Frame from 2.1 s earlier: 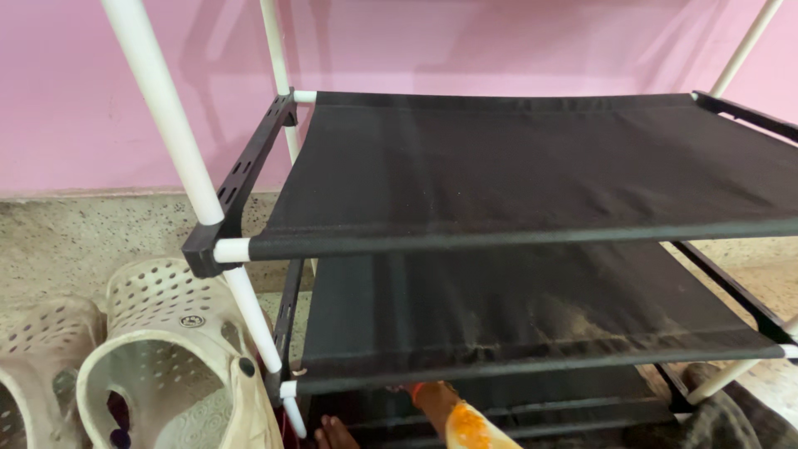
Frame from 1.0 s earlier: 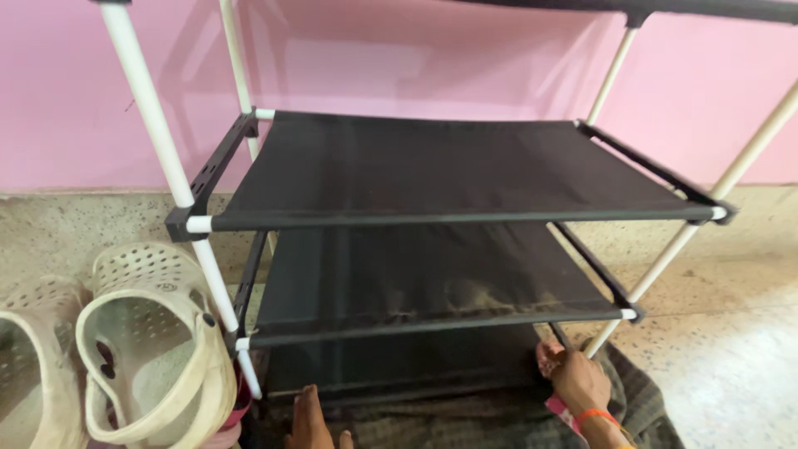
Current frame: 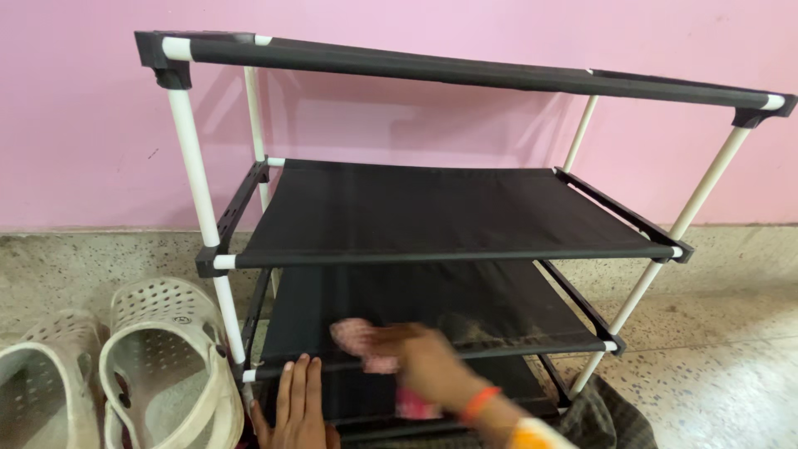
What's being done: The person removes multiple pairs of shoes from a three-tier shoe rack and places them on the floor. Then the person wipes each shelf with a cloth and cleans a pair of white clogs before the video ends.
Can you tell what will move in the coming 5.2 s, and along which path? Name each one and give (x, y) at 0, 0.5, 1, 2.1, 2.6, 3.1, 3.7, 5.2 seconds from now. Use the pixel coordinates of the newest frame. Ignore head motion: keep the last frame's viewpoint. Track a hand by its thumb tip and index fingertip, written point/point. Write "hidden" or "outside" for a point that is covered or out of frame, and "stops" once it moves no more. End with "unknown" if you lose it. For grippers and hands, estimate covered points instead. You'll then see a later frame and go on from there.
red and white checkered cloth: (374, 349) (416, 337) (528, 300) (372, 317) (417, 281) (400, 288) (298, 303) (485, 320)
left hand: (325, 427)/(313, 360) (368, 412)/(336, 345) (372, 413)/(337, 350) (358, 375)/(333, 341) (358, 377)/(336, 340) (337, 359)/(334, 346) (333, 344)/(325, 333) (372, 390)/(334, 334)
right hand: (409, 366)/(375, 350) (456, 344)/(427, 333) (545, 319)/(533, 313) (389, 337)/(366, 326) (421, 287)/(412, 274) (421, 297)/(413, 270) (330, 323)/(303, 309) (510, 351)/(504, 334)

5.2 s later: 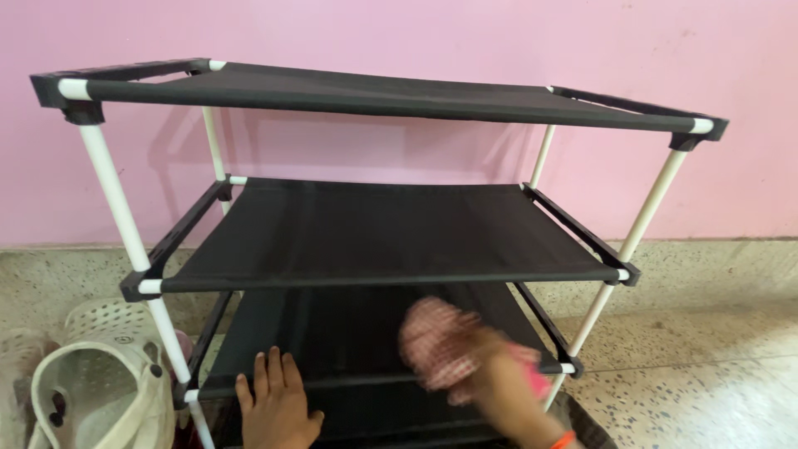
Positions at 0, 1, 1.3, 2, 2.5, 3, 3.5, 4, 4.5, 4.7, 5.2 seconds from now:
red and white checkered cloth: (443, 347) (351, 368) (442, 393) (230, 430) (266, 359) (498, 335) (522, 226) (220, 348) (421, 257) (281, 259) (460, 240)
left hand: (318, 420)/(284, 360) (325, 420)/(294, 357) (257, 420)/(218, 358) (191, 363)/(162, 340) (285, 395)/(266, 371) (287, 402)/(278, 391) (246, 291)/(198, 252) (33, 197)/(65, 167) (256, 297)/(218, 262) (233, 263)/(204, 244) (259, 284)/(227, 274)
right hand: (465, 379)/(462, 361) (388, 393)/(357, 357) (464, 392)/(452, 367) (209, 420)/(189, 405) (279, 388)/(264, 366) (505, 320)/(505, 307) (556, 224)/(552, 221) (164, 315)/(128, 305) (409, 264)/(413, 254) (281, 287)/(279, 274) (466, 231)/(461, 228)

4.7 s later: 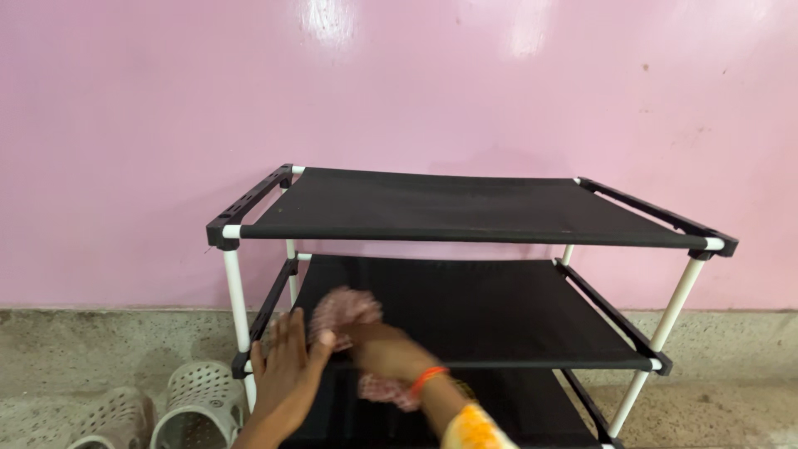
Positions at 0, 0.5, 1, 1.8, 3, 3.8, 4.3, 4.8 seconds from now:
red and white checkered cloth: (352, 324) (502, 306) (346, 290) (394, 278) (506, 283) (271, 370) (459, 312) (275, 353)
left hand: (322, 334)/(293, 311) (338, 349)/(309, 336) (363, 331)/(337, 307) (361, 326)/(342, 317) (351, 339)/(322, 321) (200, 333)/(199, 310) (299, 352)/(274, 329) (260, 354)/(256, 321)
right hand: (353, 350)/(348, 336) (508, 298)/(503, 295) (385, 315)/(386, 314) (444, 298)/(428, 262) (505, 297)/(501, 292) (295, 361)/(270, 350) (481, 315)/(473, 308) (314, 368)/(297, 351)

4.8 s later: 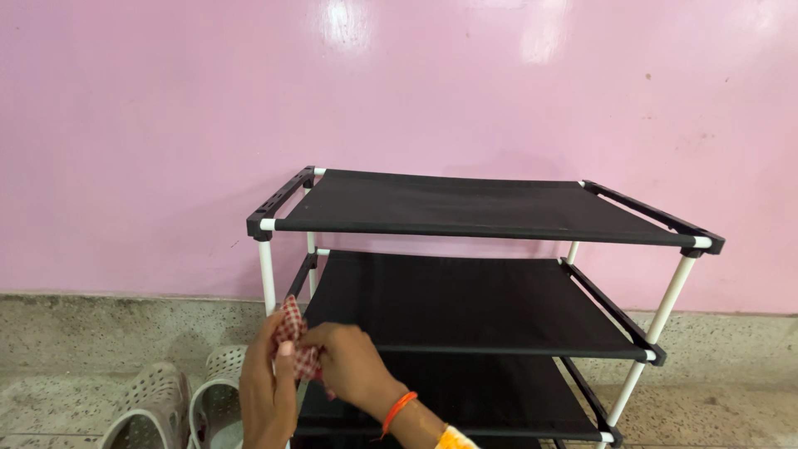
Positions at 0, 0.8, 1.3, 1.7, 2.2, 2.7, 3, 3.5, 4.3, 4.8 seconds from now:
red and white checkered cloth: (297, 343) (457, 278) (444, 272) (503, 270) (592, 317) (504, 336) (569, 341) (531, 414) outside outside
left hand: (285, 342)/(279, 313) (407, 356)/(385, 329) (404, 362)/(373, 331) (396, 366)/(373, 327) (395, 367)/(373, 323) (409, 383)/(399, 322) (419, 392)/(390, 331) (402, 445)/(380, 378) outside outside
right hand: (332, 357)/(316, 341) (488, 310)/(483, 272) (449, 305)/(444, 292) (500, 287)/(491, 270) (588, 347)/(592, 341) (525, 365)/(513, 336) (600, 353)/(586, 329) (554, 437)/(538, 409) outside outside

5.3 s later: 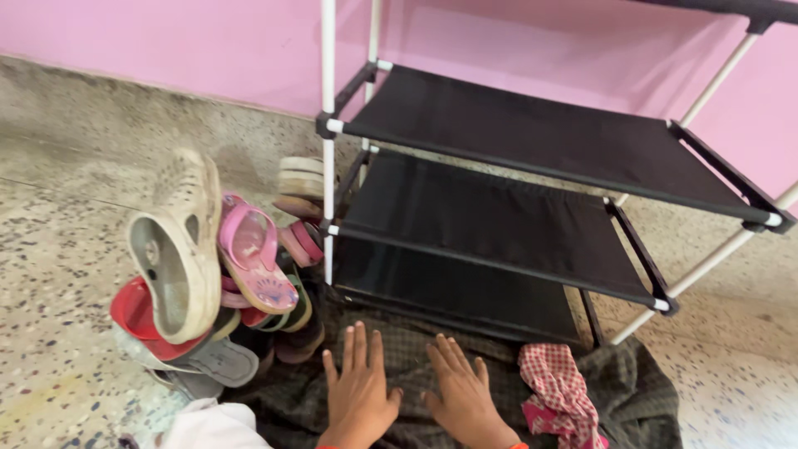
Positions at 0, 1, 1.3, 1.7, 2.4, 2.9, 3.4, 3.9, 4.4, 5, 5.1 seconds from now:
red and white checkered cloth: (557, 393) (557, 393) (557, 393) (557, 393) (557, 393) (557, 393) (543, 372) (448, 314) (495, 339) (487, 340) (484, 331)
white perforated clog: (177, 246) (177, 246) (174, 245) (172, 253) (348, 338) (443, 384) (442, 370) (444, 372) (441, 369) (441, 377) (439, 381)
left hand: (398, 391)/(372, 332) (238, 323)/(195, 301) (178, 313)/(136, 311) (169, 307)/(150, 303) (337, 363)/(317, 344) (423, 385)/(413, 377) (460, 396)/(453, 385) (462, 393)/(442, 344) (471, 424)/(440, 344) (461, 410)/(443, 343) (458, 404)/(441, 340)
right hand: (427, 398)/(430, 341) (251, 329)/(259, 302) (219, 336)/(230, 296) (211, 316)/(232, 277) (398, 406)/(400, 389) (537, 405)/(539, 386) (548, 388)/(550, 359) (471, 342)/(459, 316) (506, 339)/(506, 326) (498, 337)/(497, 340) (494, 334)/(494, 327)

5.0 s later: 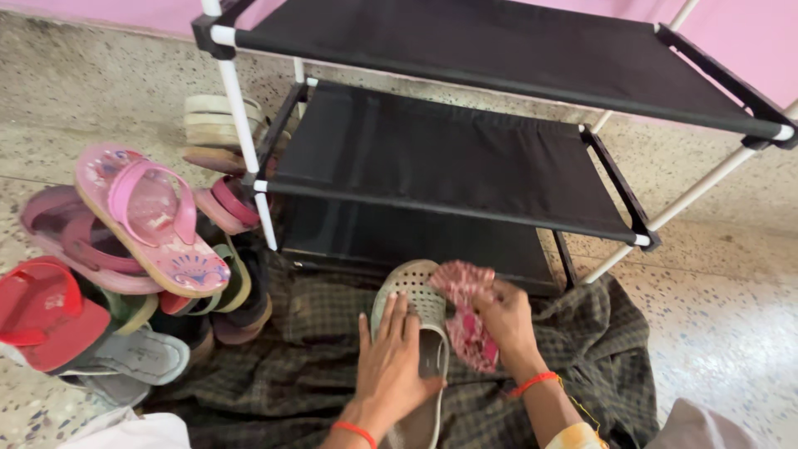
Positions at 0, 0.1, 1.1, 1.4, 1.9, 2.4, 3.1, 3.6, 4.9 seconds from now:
red and white checkered cloth: (466, 307) (463, 298) (427, 284) (453, 266) (444, 286) (446, 305) (453, 274) (432, 300) (411, 300)
white perforated clog: (415, 349) (413, 355) (411, 367) (395, 353) (396, 340) (396, 343) (397, 349) (401, 348) (398, 355)
left hand: (438, 386)/(415, 312) (435, 379)/(413, 309) (414, 336)/(407, 290) (403, 328)/(398, 286) (382, 319)/(394, 280) (379, 323)/(393, 279) (393, 340)/(391, 282) (411, 306)/(391, 281) (417, 327)/(389, 289)
right hand: (477, 299)/(476, 302) (474, 297)/(473, 289) (458, 301)/(440, 282) (467, 289)/(462, 260) (462, 294)/(451, 277) (466, 305)/(452, 289) (462, 278)/(459, 258) (442, 293)/(436, 288) (433, 309)/(420, 292)

